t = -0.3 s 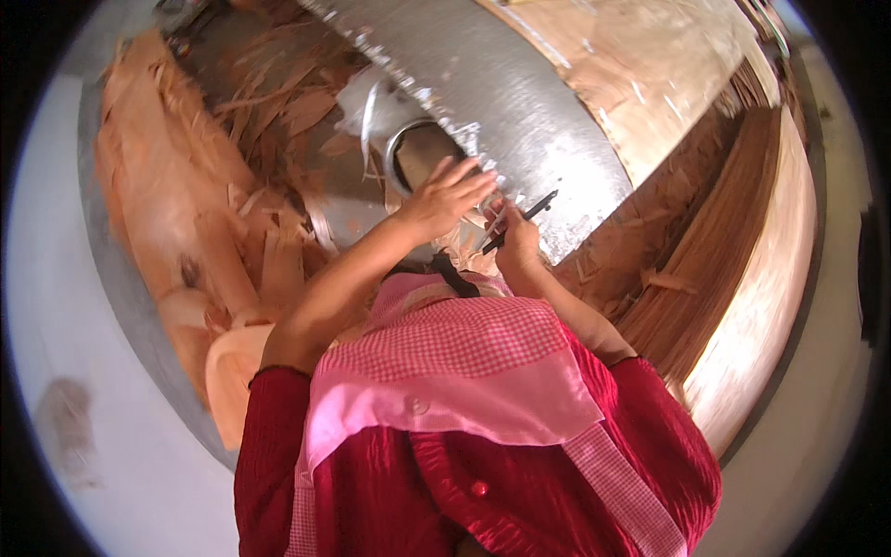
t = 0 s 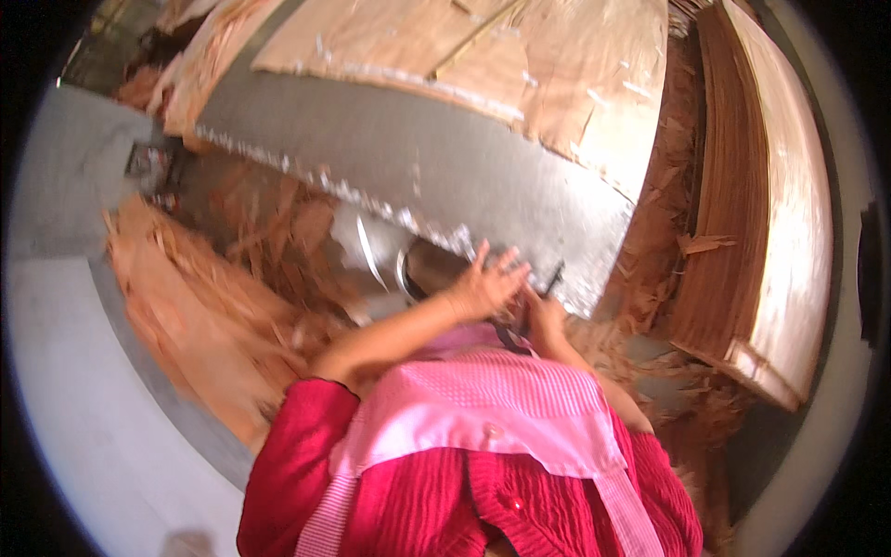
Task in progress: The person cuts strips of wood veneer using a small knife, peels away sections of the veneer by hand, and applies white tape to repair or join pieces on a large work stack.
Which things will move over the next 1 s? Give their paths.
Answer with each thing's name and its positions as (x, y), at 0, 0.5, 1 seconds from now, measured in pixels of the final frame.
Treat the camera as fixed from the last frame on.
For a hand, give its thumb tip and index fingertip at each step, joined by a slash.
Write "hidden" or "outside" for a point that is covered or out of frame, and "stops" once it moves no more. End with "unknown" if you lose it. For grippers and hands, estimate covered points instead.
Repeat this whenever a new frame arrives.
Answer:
small black knife: (551, 285) (626, 149) (621, 228)
large taped veneer sheet: (508, 63) (456, 6) (438, 44)
long bamboo stick: (480, 33) outside (518, 47)
left hand: (507, 295)/(524, 278) (406, 50)/(387, 35) (393, 146)/(375, 126)
right hand: (531, 288)/(522, 293) (611, 156)/(632, 144) (613, 218)/(614, 219)

